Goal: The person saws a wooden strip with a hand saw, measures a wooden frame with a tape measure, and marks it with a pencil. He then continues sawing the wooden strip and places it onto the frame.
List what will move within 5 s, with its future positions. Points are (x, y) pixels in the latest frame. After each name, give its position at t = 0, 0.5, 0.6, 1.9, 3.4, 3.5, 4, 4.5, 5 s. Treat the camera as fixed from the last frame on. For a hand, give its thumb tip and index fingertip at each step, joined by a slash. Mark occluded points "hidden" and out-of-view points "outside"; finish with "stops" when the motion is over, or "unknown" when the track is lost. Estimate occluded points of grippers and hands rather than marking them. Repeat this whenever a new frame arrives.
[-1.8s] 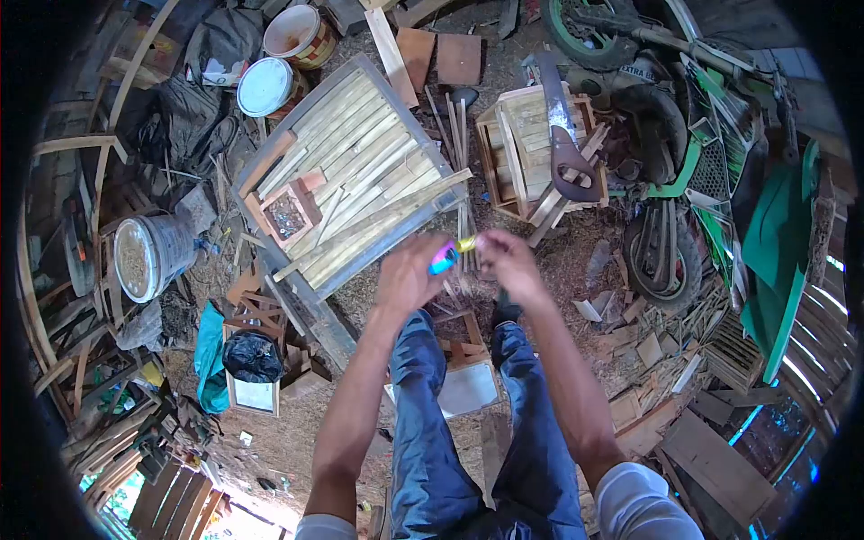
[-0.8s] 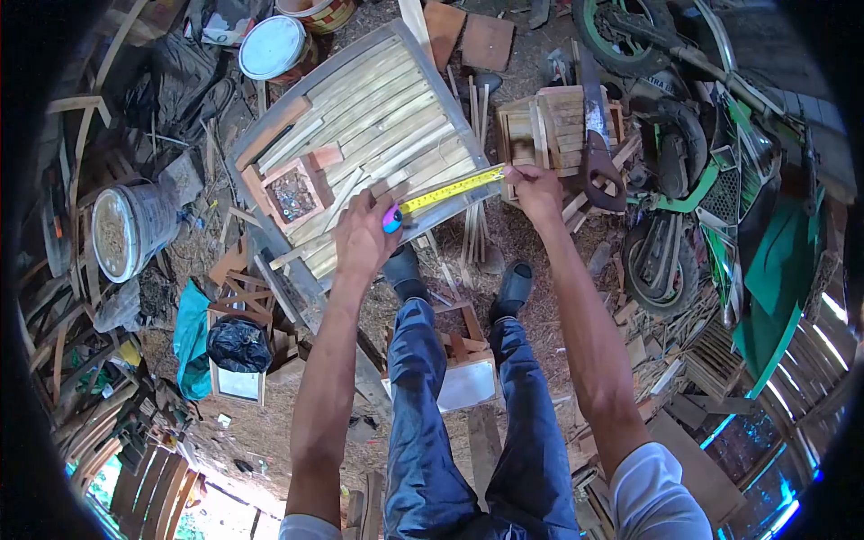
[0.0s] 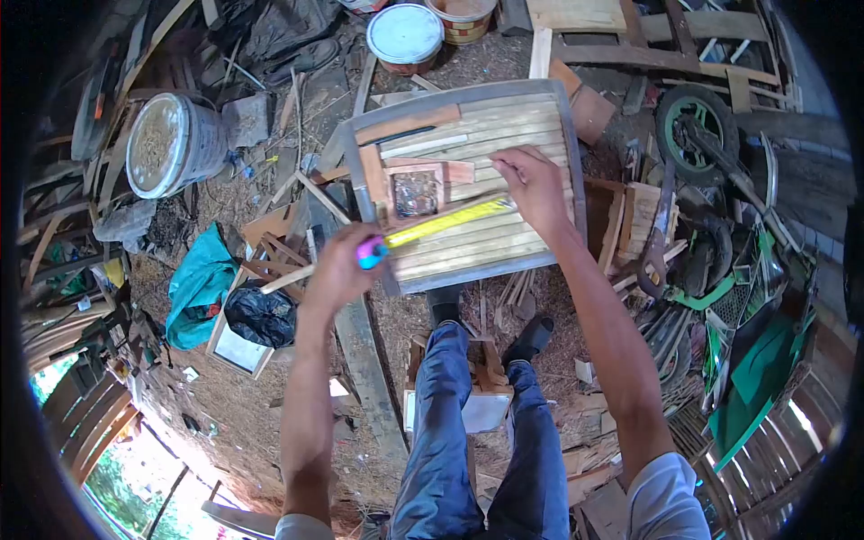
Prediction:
blue and pink tape measure: (371, 251) (294, 226) (297, 223) (360, 221) (536, 240) stops
black pencil: (401, 134) (401, 134) (408, 135) (460, 144) (634, 215) (633, 215) (633, 211) stops
long pale wooden strip: (391, 240) (306, 220) (308, 217) (373, 211) (555, 247) stops
left hand: (379, 262)/(379, 233) (302, 231)/(296, 215) (306, 229)/(299, 214) (373, 226)/(364, 205) (547, 251)/(545, 230) stops
right hand: (501, 163)/(496, 156) (430, 135)/(420, 127) (433, 138)/(424, 132) (497, 151)/(490, 141) (620, 233)/(614, 235) (621, 233)/(614, 235) (625, 232)/(617, 232) (628, 232)/(621, 234) (626, 229)/(619, 227)

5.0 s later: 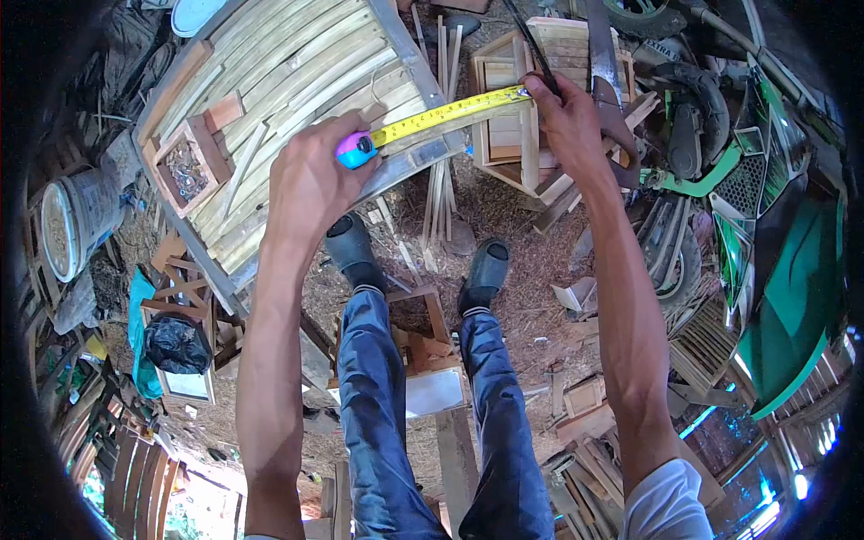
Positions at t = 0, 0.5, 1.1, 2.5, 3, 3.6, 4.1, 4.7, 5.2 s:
blue and pink tape measure: (356, 150) (359, 153) (362, 151) (363, 150) (363, 150) (362, 150) (435, 128) (372, 155) (154, 122)
black pencil: (535, 51) (588, 52) (472, 154) (462, 156) (463, 157) (515, 117) (548, 81) (432, 100) (191, 83)
long pale wooden strip: (386, 148) (395, 149) (401, 146) (404, 142) (405, 143) (406, 145) (356, 165) (345, 165) (357, 155)
left hand: (372, 162)/(361, 132) (374, 160)/(365, 129) (369, 159)/(363, 128) (370, 159)/(362, 134) (369, 159)/(362, 133) (370, 156)/(362, 134) (427, 139)/(423, 100) (396, 172)/(361, 117) (147, 123)/(141, 114)
right hand: (527, 79)/(523, 84) (568, 73)/(561, 68) (420, 161)/(426, 146) (414, 161)/(416, 149) (412, 162)/(414, 150) (454, 138)/(453, 128) (541, 107)/(537, 84) (427, 141)/(423, 116) (216, 84)/(211, 72)

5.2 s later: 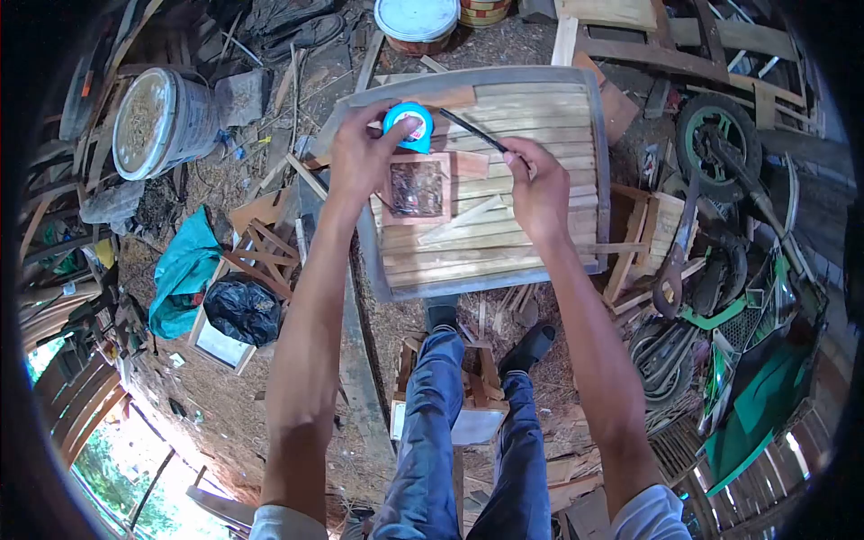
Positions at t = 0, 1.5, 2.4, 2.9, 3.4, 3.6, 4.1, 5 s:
black pencil: (475, 131) (447, 128) stops
hand saw with brown handle: (682, 240) (674, 256) (645, 315) (620, 292) (613, 269) (608, 263) (601, 275) (605, 267)
long pale wooden strip: (510, 252) (510, 252) (560, 222) (564, 219) (576, 218) stops
left hand: (412, 128)/(397, 108) (660, 294)/(656, 296) (596, 263)/(603, 248) (603, 256)/(598, 240) (609, 241)/(602, 197) (605, 242)/(600, 192) stops
right hand: (507, 157)/(505, 143) (655, 316)/(668, 297) (628, 368)/(618, 381) (617, 345)/(608, 354) (610, 323)/(600, 334) (609, 315)/(601, 325) (596, 332)/(593, 332) (602, 331)/(600, 330)

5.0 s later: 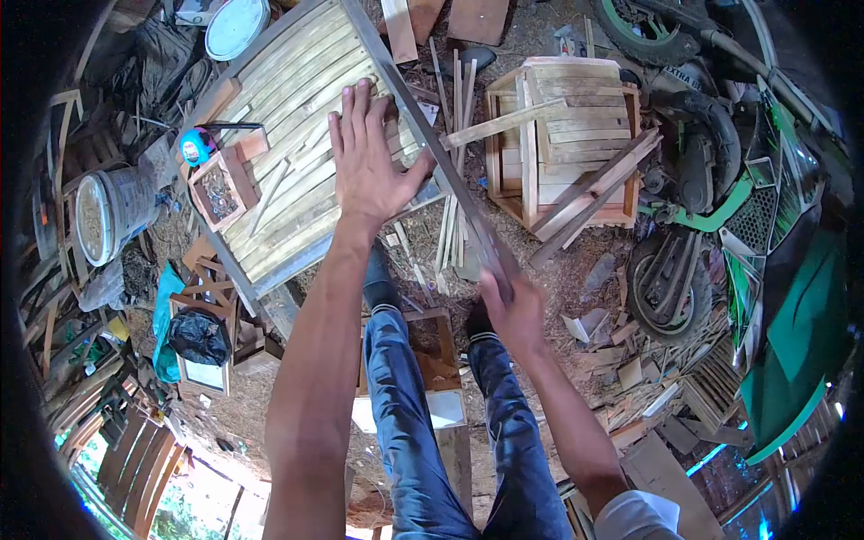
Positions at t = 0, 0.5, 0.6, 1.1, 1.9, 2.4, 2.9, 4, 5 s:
hand saw with brown handle: (455, 182) (461, 196) (481, 243) (475, 224) (481, 241) (479, 234) (470, 217) (463, 209) (461, 184)
left hand: (427, 153)/(386, 93) (427, 153)/(387, 94) (425, 151)/(388, 93) (422, 149)/(387, 93) (430, 150)/(386, 94) (424, 148)/(384, 92) (430, 147)/(386, 91) (394, 98)/(362, 73) (394, 100)/(367, 74)
right hand: (482, 273)/(488, 272) (491, 292)/(494, 292) (497, 313)/(501, 311) (498, 300)/(502, 306) (500, 316)/(502, 299) (495, 323)/(501, 330) (496, 306)/(506, 313) (473, 348)/(499, 358) (479, 331)/(493, 315)

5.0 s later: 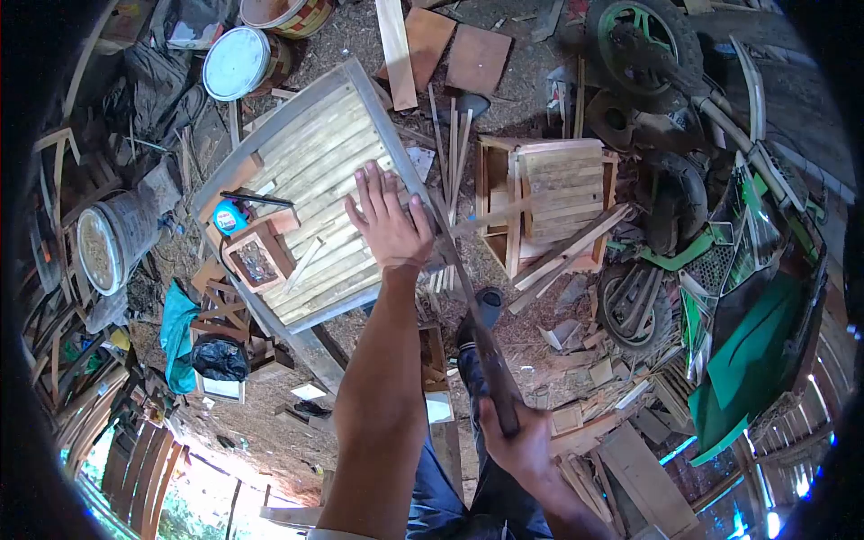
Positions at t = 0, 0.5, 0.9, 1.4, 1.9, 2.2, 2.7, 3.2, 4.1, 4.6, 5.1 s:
hand saw with brown handle: (468, 297) (466, 294) (443, 236) (451, 254) (461, 259) (459, 253) (474, 281) (477, 293) (481, 285) (492, 321) (467, 250)
right hand: (479, 394)/(486, 382) (473, 379)/(480, 378) (442, 317)/(459, 332) (462, 318)/(472, 330) (465, 315)/(479, 333) (462, 315)/(479, 339) (477, 350)/(488, 360) (485, 366)/(490, 361) (488, 352)/(498, 370) (496, 402)/(505, 413) (471, 305)/(476, 312)

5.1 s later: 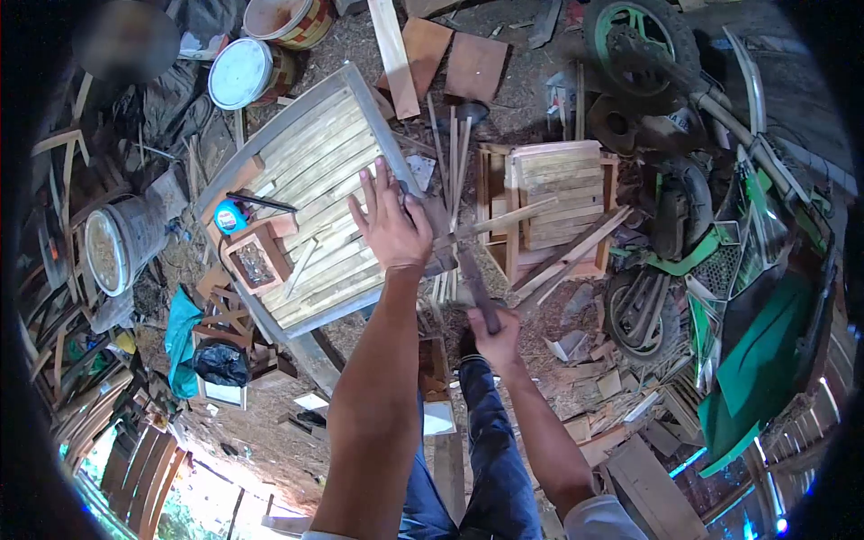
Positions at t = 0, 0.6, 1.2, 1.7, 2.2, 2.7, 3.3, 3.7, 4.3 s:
hand saw with brown handle: (462, 254) (467, 288) (454, 254) (473, 301) (458, 259) (485, 332) (475, 311) (440, 225) (467, 261)
right hand: (466, 310)/(472, 318) (473, 368)/(484, 385) (458, 310)/(466, 324) (489, 370)/(500, 393) (466, 319)/(476, 338) (500, 412)/(502, 424) (488, 393)/(503, 405) (443, 264)/(451, 275) (480, 325)/(485, 341)

